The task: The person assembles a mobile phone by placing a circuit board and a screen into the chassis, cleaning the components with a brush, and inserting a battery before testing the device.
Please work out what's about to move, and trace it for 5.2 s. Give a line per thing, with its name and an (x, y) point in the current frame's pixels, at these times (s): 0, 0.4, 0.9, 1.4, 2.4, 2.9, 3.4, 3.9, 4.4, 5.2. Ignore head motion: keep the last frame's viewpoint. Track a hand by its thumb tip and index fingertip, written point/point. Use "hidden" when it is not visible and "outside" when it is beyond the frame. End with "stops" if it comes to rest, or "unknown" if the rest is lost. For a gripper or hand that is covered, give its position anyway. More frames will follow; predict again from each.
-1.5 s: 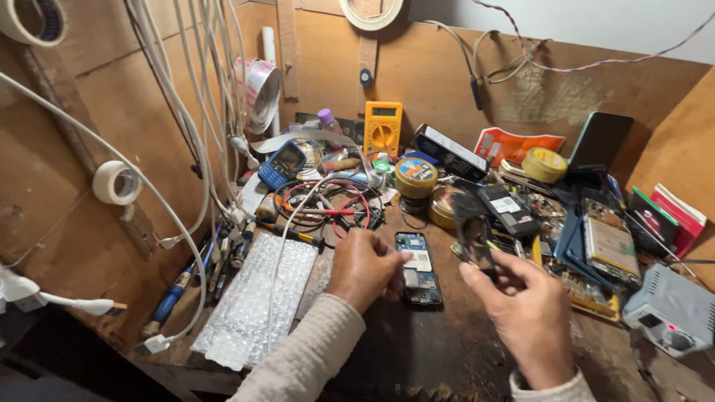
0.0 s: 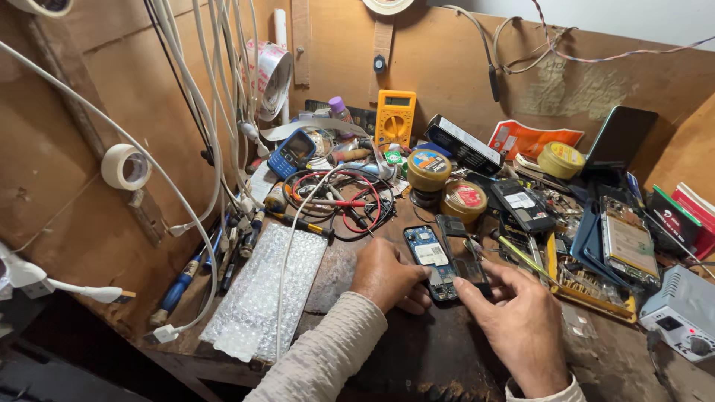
black phone body with blue circuit board: (431, 264) (435, 263) (436, 264) (433, 263) (434, 263) (435, 262) (436, 258) (437, 251) (446, 264) (446, 264)
black phone back frame: (461, 255) (470, 252) (470, 255) (440, 257) (434, 262) (435, 261) (436, 257) (437, 250) (446, 262) (446, 263)
left hand: (428, 267)/(417, 276) (428, 265)/(412, 269) (430, 266)/(419, 276) (391, 226)/(408, 264) (397, 229)/(407, 267) (401, 233)/(406, 268) (411, 231)/(397, 237) (430, 236)/(428, 222) (442, 247)/(441, 226) (441, 223)/(441, 217)
right hand: (459, 286)/(489, 268) (470, 280)/(495, 261) (469, 281)/(492, 266) (439, 279)/(466, 254) (432, 286)/(460, 263) (427, 290)/(456, 277) (433, 288)/(464, 270) (457, 289)/(466, 262) (455, 228)/(448, 224) (454, 229)/(448, 225)

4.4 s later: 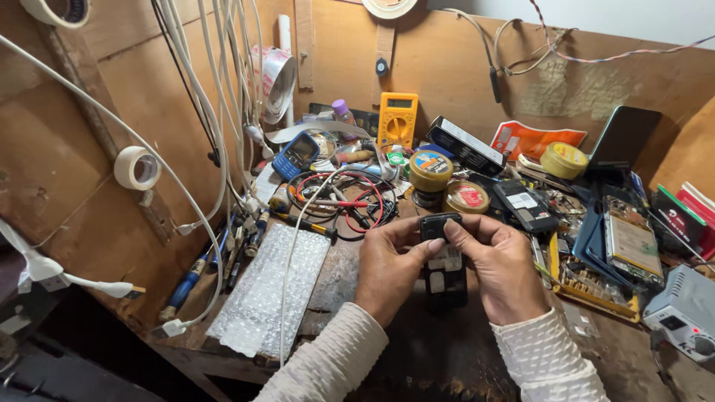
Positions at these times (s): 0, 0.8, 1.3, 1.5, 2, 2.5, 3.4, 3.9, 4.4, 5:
black phone body with blue circuit board: (444, 261) (443, 262) (461, 246) (459, 246) (456, 243) (457, 253) (463, 264) (434, 242) (439, 260) (424, 257)
black phone back frame: (444, 260) (443, 261) (461, 246) (459, 246) (456, 244) (457, 253) (462, 264) (434, 246) (429, 251) (424, 257)
white and green toothbrush: (517, 294) (517, 294) (517, 294) (517, 294) (517, 294) (517, 294) (517, 294) (517, 294) (519, 279) (513, 266)
left hand: (439, 244)/(438, 224) (438, 221)/(438, 215) (435, 258)/(439, 248) (443, 262)/(449, 254) (444, 266)/(445, 246) (426, 252)/(440, 245) (437, 262)/(446, 248) (417, 252)/(427, 229) (421, 286)/(430, 258) (399, 267)/(405, 248)
right hand: (452, 225)/(446, 222) (451, 227)/(446, 222) (493, 216)/(491, 213) (495, 218)/(494, 216) (492, 225)/(495, 226) (483, 237)/(484, 222) (476, 253)/(483, 242) (526, 263)/(529, 257) (500, 283)/(511, 273) (513, 274)/(521, 266)

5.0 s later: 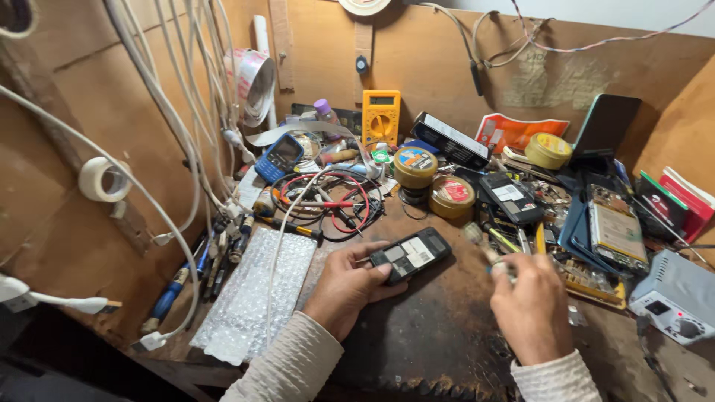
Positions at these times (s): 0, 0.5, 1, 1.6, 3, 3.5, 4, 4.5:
white and green toothbrush: (495, 259) (423, 270) (429, 257) (443, 266) (478, 264) stops
left hand: (386, 266)/(391, 247) (384, 268)/(390, 245) (386, 269)/(393, 248) (385, 270)/(392, 249) (437, 289)/(408, 252) (434, 286)/(404, 244) (433, 290)/(404, 260) (438, 303)/(417, 262)
right hand: (498, 266)/(506, 258) (423, 280)/(422, 261) (431, 276)/(429, 254) (447, 282)/(444, 265) (468, 307)/(484, 287) (463, 304)/(480, 284) (463, 301)/(482, 282) (470, 318)/(492, 302)

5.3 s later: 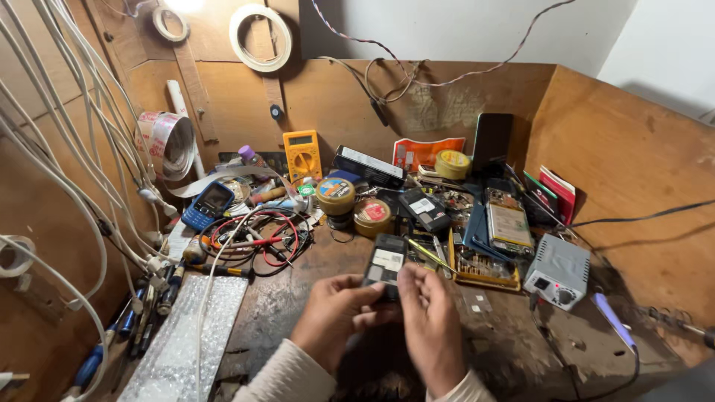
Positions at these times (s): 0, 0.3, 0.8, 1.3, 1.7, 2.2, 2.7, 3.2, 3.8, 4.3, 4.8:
black phone body with blue circuit board: (385, 266) (391, 231) (405, 168) (402, 166) (402, 166) hidden hidden hidden hidden hidden hidden
black phone back frame: (385, 266) (391, 231) (405, 168) (402, 166) (402, 166) hidden hidden hidden hidden hidden hidden
left hand: (378, 283)/(382, 281) (387, 252)/(390, 249) (366, 178)/(369, 175) (392, 180)/(391, 167) (591, 248)/(604, 176) unknown
right hand: (404, 276)/(404, 269) (404, 240)/(403, 231) (421, 173)/(420, 172) (429, 183)/(431, 180) (577, 290)/(581, 213) unknown

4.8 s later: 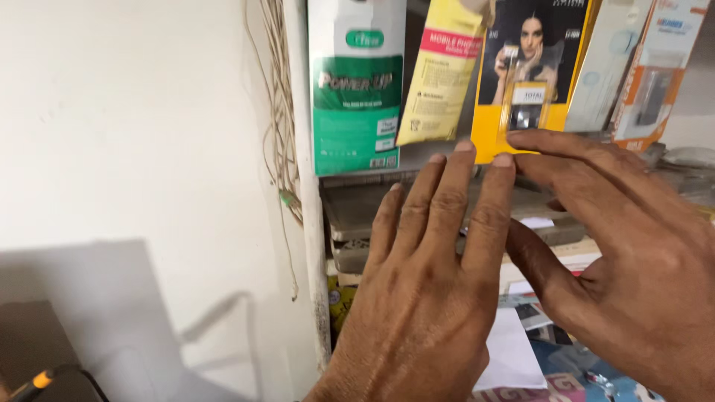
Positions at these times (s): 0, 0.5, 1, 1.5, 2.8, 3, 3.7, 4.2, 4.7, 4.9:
flat black phone battery: hidden hidden hidden hidden (440, 328) (416, 309) (178, 380) outside outside outside
left hand: (471, 261)/(493, 151) (487, 250)/(502, 159) (417, 300)/(426, 272) (415, 323)/(421, 281) (401, 323)/(405, 299) (393, 317)/(388, 296) outside/(136, 384) outside unknown
right hand: (511, 231)/(519, 152) (522, 219)/(526, 178) (442, 281)/(450, 278) (432, 310)/(438, 298) (434, 320)/(433, 327) (407, 313)/(401, 306) (188, 389)/(180, 381) outside outside outside

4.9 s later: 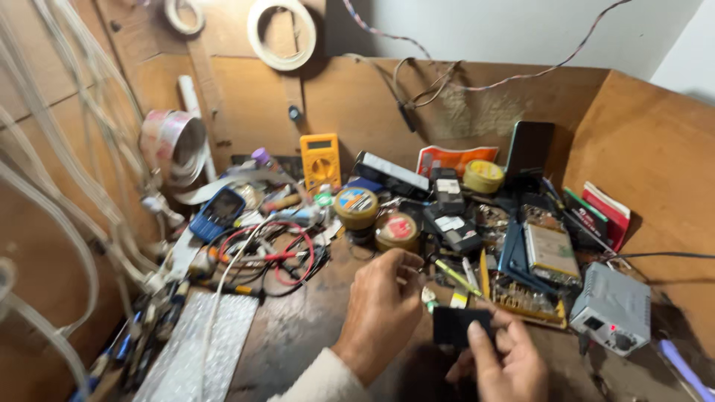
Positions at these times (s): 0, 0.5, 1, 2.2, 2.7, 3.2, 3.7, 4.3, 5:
flat black phone battery: (463, 327) (389, 331) (385, 326) (233, 298) (230, 307) (226, 312) hidden hidden hidden
black keypad phone: (454, 229) (381, 212) (379, 226) (232, 291) (220, 296) (217, 299) (205, 295) (225, 291) (222, 290)
left hand: (421, 275)/(417, 268) (396, 219)/(368, 214) (373, 208)/(375, 211) (205, 302)/(233, 275) (204, 302)/(226, 276) (206, 303)/(228, 273) (226, 309)/(226, 282) (228, 317)/(222, 274) (229, 311)/(222, 275)
right hand: (473, 328)/(478, 305) (400, 326)/(411, 308) (397, 322)/(405, 306) (250, 285)/(247, 270) (233, 302)/(227, 273) (232, 323)/(218, 283) (287, 306)/(283, 289) (278, 307)/(271, 298) (274, 314)/(268, 303)

